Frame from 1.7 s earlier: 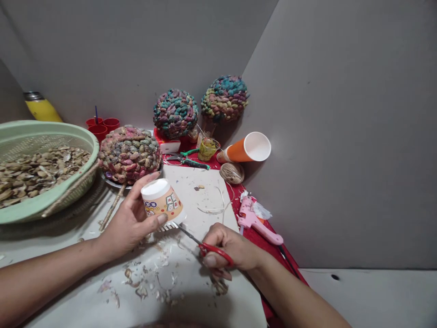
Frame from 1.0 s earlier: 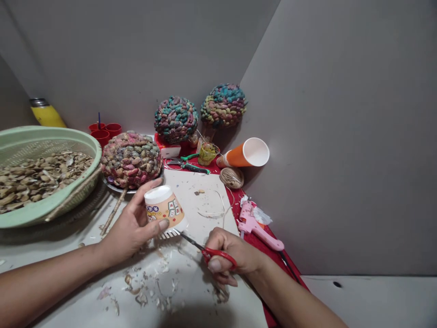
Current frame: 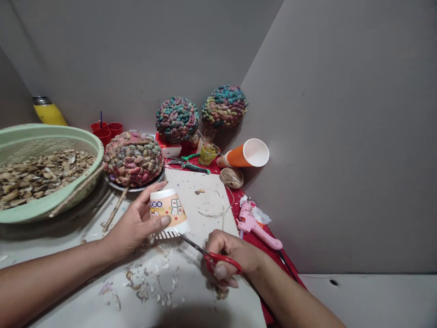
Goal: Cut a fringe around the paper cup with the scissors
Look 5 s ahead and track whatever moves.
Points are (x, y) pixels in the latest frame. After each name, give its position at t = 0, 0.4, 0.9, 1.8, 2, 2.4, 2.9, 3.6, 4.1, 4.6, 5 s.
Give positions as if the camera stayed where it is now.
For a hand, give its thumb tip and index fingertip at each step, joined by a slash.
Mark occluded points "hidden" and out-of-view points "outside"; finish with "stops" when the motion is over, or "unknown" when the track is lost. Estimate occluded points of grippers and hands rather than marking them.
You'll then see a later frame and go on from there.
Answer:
small orange and white printed paper cup: (169, 213) (162, 208) (161, 209) (164, 214) (164, 214) (163, 208) (156, 198) (167, 208) stops
red-handled scissors: (208, 255) (201, 241) (198, 243) (194, 245) (194, 245) (203, 242) (212, 257) (205, 249) stops
left hand: (173, 216)/(167, 187) (168, 204)/(163, 186) (168, 204)/(164, 187) (174, 212)/(167, 191) (174, 212)/(167, 192) (168, 204)/(166, 188) (161, 207)/(149, 176) (168, 204)/(163, 184) stops
right hand: (215, 278)/(224, 281) (203, 249)/(217, 258) (203, 251)/(211, 258) (200, 251)/(209, 256) (198, 249)/(207, 257) (200, 251)/(223, 261) (212, 289)/(236, 267) (199, 278)/(224, 264) (199, 279)/(226, 266) (200, 272)/(223, 271) (199, 268)/(219, 273)

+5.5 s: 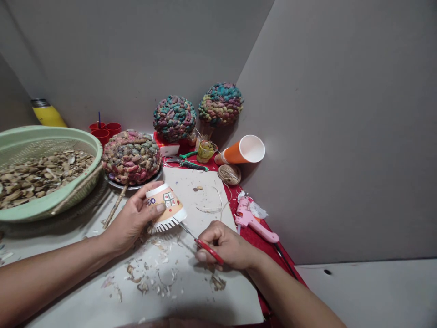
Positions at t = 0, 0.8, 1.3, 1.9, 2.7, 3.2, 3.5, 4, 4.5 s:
small orange and white printed paper cup: (165, 208) (162, 204) (163, 205) (164, 206) (164, 208) (163, 207) (164, 207) (161, 205) (157, 210)
red-handled scissors: (199, 242) (200, 243) (200, 242) (200, 244) (201, 245) (202, 246) (202, 246) (201, 246) (191, 239)
left hand: (166, 203)/(164, 185) (165, 199)/(160, 182) (166, 202)/(162, 184) (166, 204)/(162, 185) (169, 210)/(163, 184) (170, 214)/(163, 182) (171, 218)/(163, 182) (165, 201)/(163, 184) (167, 203)/(164, 190)
right hand: (194, 265)/(216, 264) (195, 263)/(216, 264) (194, 263)/(216, 264) (193, 265)/(216, 266) (199, 264)/(215, 268) (203, 266)/(218, 272) (207, 264)/(223, 266) (196, 265)/(222, 259) (197, 247)/(202, 249)

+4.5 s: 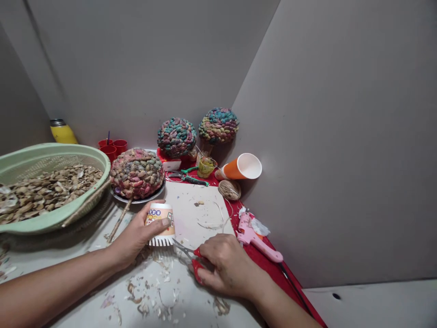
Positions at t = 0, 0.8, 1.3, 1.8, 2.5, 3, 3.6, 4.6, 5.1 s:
small orange and white printed paper cup: (160, 224) (162, 226) (159, 218) (159, 224) (168, 225) (180, 225) (175, 222) (169, 224) (172, 224)
red-handled scissors: (193, 256) (190, 258) (207, 234) (213, 220) (218, 222) (224, 225) (219, 229) (214, 234) (222, 228)
left hand: (171, 218)/(167, 205) (171, 220)/(168, 208) (162, 208)/(165, 207) (156, 208)/(162, 203) (164, 210)/(175, 221) (176, 228)/(180, 217) (182, 242)/(175, 207) (180, 245)/(172, 218) (171, 225)/(173, 209)
right hand: (200, 264)/(205, 267) (196, 264)/(204, 270) (200, 239)/(219, 253) (207, 223)/(222, 238) (210, 224)/(229, 240) (212, 230)/(226, 243) (212, 240)/(199, 245) (201, 241)/(200, 240) (211, 237)/(206, 237)

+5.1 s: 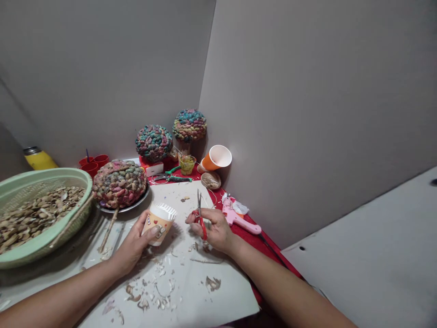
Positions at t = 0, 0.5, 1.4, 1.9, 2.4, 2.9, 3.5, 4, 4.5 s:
red-handled scissors: (200, 216) (203, 220) (199, 234) (195, 219) (199, 244) (199, 249) stops
left hand: (157, 224)/(159, 210) (156, 221)/(156, 213) (151, 215)/(156, 212) (150, 213)/(152, 214) (151, 213)/(149, 214) (156, 215)/(151, 216) stops
right hand: (190, 225)/(190, 228) (196, 233)/(192, 237) (193, 253)/(191, 254) (187, 232)/(205, 246) (196, 263)/(216, 246) (198, 267)/(215, 253) stops

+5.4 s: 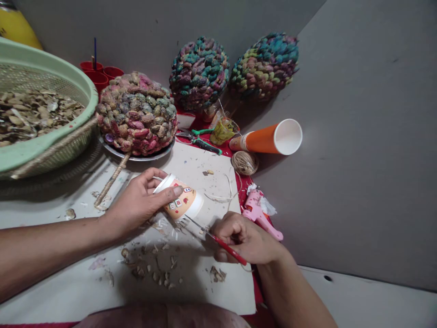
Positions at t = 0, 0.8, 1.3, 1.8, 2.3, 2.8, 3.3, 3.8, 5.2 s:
red-handled scissors: (216, 239) (215, 239) (214, 240) (225, 239) (223, 240) (221, 238) (220, 238) (220, 238) (220, 235)
left hand: (184, 187)/(169, 180) (184, 188)/(170, 180) (186, 192)/(170, 182) (181, 182)/(169, 178) (182, 184)/(169, 179) (182, 185)/(170, 180) (183, 185)/(170, 180) (184, 187)/(170, 178) (183, 193)/(166, 171)
right hand: (212, 260)/(241, 250) (210, 259)/(240, 251) (212, 258)/(241, 251) (222, 260)/(247, 247) (217, 260)/(246, 248) (217, 259)/(246, 250) (217, 258)/(246, 249) (216, 259)/(243, 251) (224, 259)/(236, 257)

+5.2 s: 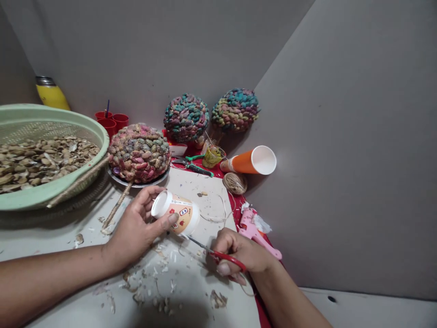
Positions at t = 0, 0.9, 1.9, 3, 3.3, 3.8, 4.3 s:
small orange and white printed paper cup: (177, 213) (176, 207) (165, 226) (163, 228) (164, 226) (165, 217) (169, 215)
red-handled scissors: (215, 253) (216, 248) (200, 255) (187, 254) (188, 251) (209, 255) (202, 254)
left hand: (178, 213)/(164, 195) (173, 211)/(159, 190) (179, 211)/(170, 211) (177, 214)/(168, 217) (177, 210)/(166, 214) (172, 198)/(165, 201) (171, 196)/(166, 199)
right hand: (218, 276)/(232, 277) (222, 268)/(234, 275) (204, 259)/(215, 266) (192, 257)/(202, 264) (193, 256)/(202, 263) (204, 279)/(233, 271) (200, 279)/(224, 271)

